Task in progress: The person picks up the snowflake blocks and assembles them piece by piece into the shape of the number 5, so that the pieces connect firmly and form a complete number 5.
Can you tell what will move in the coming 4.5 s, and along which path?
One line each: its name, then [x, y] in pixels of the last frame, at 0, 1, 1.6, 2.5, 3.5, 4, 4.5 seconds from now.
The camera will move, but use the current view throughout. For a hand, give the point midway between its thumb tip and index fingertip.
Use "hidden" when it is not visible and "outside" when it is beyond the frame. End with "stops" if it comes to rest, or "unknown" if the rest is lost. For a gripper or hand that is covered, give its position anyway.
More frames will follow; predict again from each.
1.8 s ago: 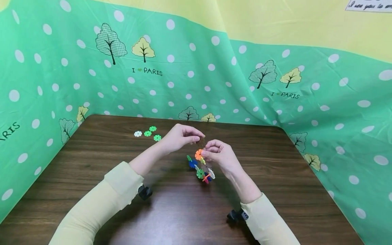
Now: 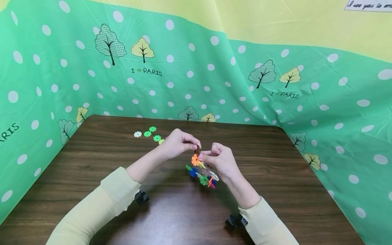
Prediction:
multicolored snowflake block chain: [205, 174] [201, 171] [190, 170] [170, 162] [165, 129] [175, 165] [170, 162]
brown snowflake block: [198, 151] [198, 149] [195, 149] [190, 148] [197, 148] [195, 155] [221, 140]
left hand: [206, 149] [206, 146] [201, 150] [191, 153] [193, 150] [194, 157] [189, 148]
right hand: [215, 157] [215, 155] [212, 154] [196, 150] [202, 149] [201, 155] [225, 141]

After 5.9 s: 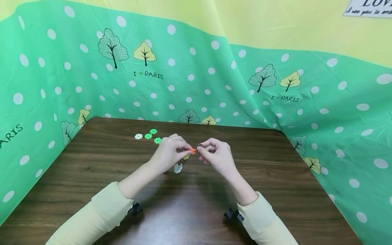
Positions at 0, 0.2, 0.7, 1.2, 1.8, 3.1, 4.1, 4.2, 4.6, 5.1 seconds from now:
multicolored snowflake block chain: [179, 165] [179, 166] [178, 171] [181, 172] [186, 177] [175, 170] [190, 166] [191, 167] [197, 171] [199, 171]
brown snowflake block: [198, 149] [198, 149] [197, 154] [196, 152] [190, 145] [169, 141] [186, 141] [187, 141] [194, 144] [197, 145]
left hand: [199, 153] [199, 153] [197, 157] [199, 157] [194, 148] [174, 145] [176, 139] [171, 136] [156, 133] [144, 137]
right hand: [204, 149] [204, 149] [204, 153] [202, 151] [197, 143] [192, 139] [195, 143] [196, 143] [202, 146] [205, 148]

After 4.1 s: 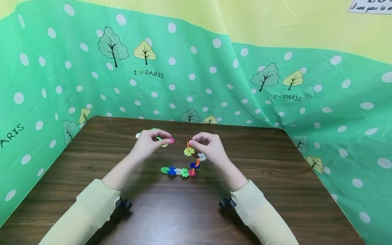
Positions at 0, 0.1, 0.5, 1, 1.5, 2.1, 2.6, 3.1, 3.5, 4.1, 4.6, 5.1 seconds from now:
multicolored snowflake block chain: [190, 167] [192, 167] [198, 171] [200, 172] [200, 171] [203, 175] [202, 174] [202, 177] stops
brown snowflake block: [187, 142] [188, 142] [195, 144] [198, 146] [196, 147] [195, 147] [193, 149] [192, 152] [192, 152] [193, 151] [198, 152] [200, 151]
white snowflake block: [138, 135] [138, 135] [138, 135] [138, 135] [139, 140] [145, 132] [166, 127] [183, 135] [188, 138] [190, 142] [194, 144] [193, 145]
left hand: [177, 139] [172, 136] [157, 132] [145, 136] [145, 140] [152, 131] [174, 126] [192, 132] [198, 135] [199, 140] stops
right hand: [196, 143] [197, 144] [203, 147] [206, 149] [203, 149] [203, 151] [200, 152] [198, 153] [198, 153] [202, 150] [206, 150] [207, 151]

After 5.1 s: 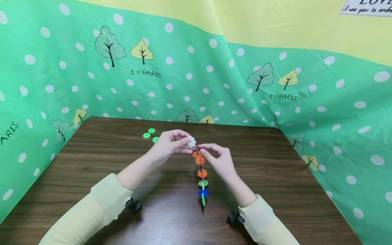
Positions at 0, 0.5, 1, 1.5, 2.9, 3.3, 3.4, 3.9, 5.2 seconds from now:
multicolored snowflake block chain: [202, 176] [201, 173] [202, 171] [195, 161] [205, 180] [208, 178] [208, 178] [208, 179] [199, 181]
brown snowflake block: [198, 149] [195, 146] [199, 144] [200, 139] [195, 146] [194, 148] [194, 148] [193, 148] [195, 144]
white snowflake block: [192, 142] [190, 139] [188, 137] [191, 133] [191, 139] [189, 141] stops
left hand: [197, 140] [195, 138] [194, 135] [196, 131] [197, 136] [196, 138] [196, 139] [193, 143] [192, 141]
right hand: [205, 150] [202, 150] [205, 145] [206, 140] [200, 148] [199, 147] [199, 147] [198, 149] [202, 145]

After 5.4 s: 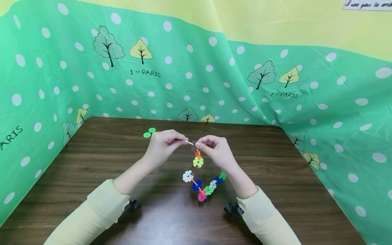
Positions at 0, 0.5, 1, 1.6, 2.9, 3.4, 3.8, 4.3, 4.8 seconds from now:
multicolored snowflake block chain: [200, 184] [200, 185] [190, 179] [190, 173] [189, 171] stops
brown snowflake block: [196, 146] [196, 145] [196, 145] [201, 145] [199, 147] [201, 146] [201, 145] [201, 146] [206, 150]
white snowflake block: [189, 143] [190, 142] [191, 142] [197, 139] [200, 140] [202, 140] [202, 138] [204, 140] [208, 145]
green snowflake block: hidden hidden hidden hidden [157, 143] [157, 140] [158, 130] [166, 128] [182, 136]
left hand: [193, 142] [193, 142] [196, 139] [175, 131] [162, 144] [161, 139] [162, 131] [169, 129] [186, 137]
right hand: [201, 145] [201, 145] [201, 146] [207, 147] [209, 146] [208, 142] [208, 141] [209, 142] [213, 147]

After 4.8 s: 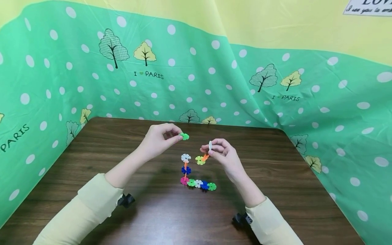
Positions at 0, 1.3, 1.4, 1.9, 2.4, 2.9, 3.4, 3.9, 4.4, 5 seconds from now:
brown snowflake block: [208, 151] [199, 150] [199, 149] [199, 150] [198, 149] [199, 150] [205, 154] [209, 156] stops
white snowflake block: [210, 146] [202, 144] [202, 144] [201, 145] [200, 145] [201, 146] [204, 149] [209, 150] stops
green snowflake block: [184, 136] [198, 137] [197, 137] [198, 139] [197, 139] [197, 139] [202, 141] [210, 144] stops
left hand: [188, 137] [203, 136] [204, 135] [203, 137] [203, 137] [202, 137] [204, 138] [184, 131] [170, 133] [169, 143]
right hand: [215, 148] [206, 146] [206, 146] [206, 145] [205, 145] [208, 143] [211, 143] [219, 146] stops

